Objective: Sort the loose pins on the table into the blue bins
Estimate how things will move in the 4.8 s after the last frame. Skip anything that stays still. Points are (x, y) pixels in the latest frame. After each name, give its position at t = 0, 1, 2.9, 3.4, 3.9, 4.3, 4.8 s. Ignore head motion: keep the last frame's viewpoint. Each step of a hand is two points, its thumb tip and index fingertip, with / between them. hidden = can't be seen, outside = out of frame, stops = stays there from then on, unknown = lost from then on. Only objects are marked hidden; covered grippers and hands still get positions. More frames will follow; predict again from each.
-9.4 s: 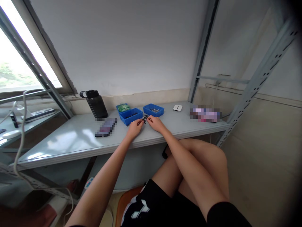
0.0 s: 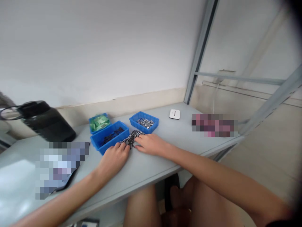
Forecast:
left hand: (124, 152)/(125, 151) (133, 154)/(134, 156) unknown
right hand: (136, 146)/(137, 142) (133, 149)/(134, 145) (134, 151)/(137, 151) (132, 154)/(135, 154) (135, 150)/(129, 150) (136, 150)/(132, 152) (134, 152)/(132, 153)

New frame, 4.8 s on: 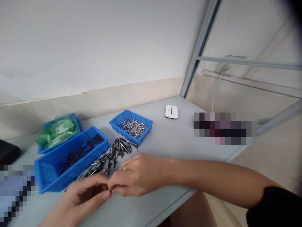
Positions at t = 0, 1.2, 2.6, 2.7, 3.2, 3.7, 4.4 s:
bunch of black pins: hidden (111, 194) (109, 185) (103, 185) (103, 183) hidden hidden
left hand: (114, 190)/(114, 191) (111, 195)/(108, 203) (107, 187)/(109, 188) (106, 185)/(107, 188) (109, 186)/(108, 187) (114, 189)/(114, 193) (113, 202)/(111, 207)
right hand: (112, 191)/(111, 187) (115, 189)/(111, 184) (115, 188)/(118, 180) (114, 188)/(117, 180) (114, 184)/(110, 179) (114, 189)/(114, 185) (118, 198)/(103, 198)

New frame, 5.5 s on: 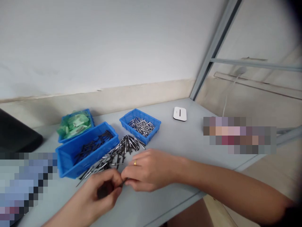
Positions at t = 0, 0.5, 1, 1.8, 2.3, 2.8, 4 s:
bunch of black pins: (121, 184) (117, 179) (121, 178) (117, 174) (120, 180) hidden (118, 178)
left hand: (120, 186)/(117, 195) (121, 179)/(121, 183) (119, 178)/(122, 183) (117, 176)/(118, 184) (122, 181)/(124, 186) (123, 182)/(119, 192) (119, 179)/(121, 185)
right hand: (125, 183)/(126, 179) (125, 174)/(131, 170) (124, 180)/(132, 175) (123, 179)/(123, 172) (124, 182)/(124, 178) (123, 187)/(126, 185) (125, 180)/(127, 175)

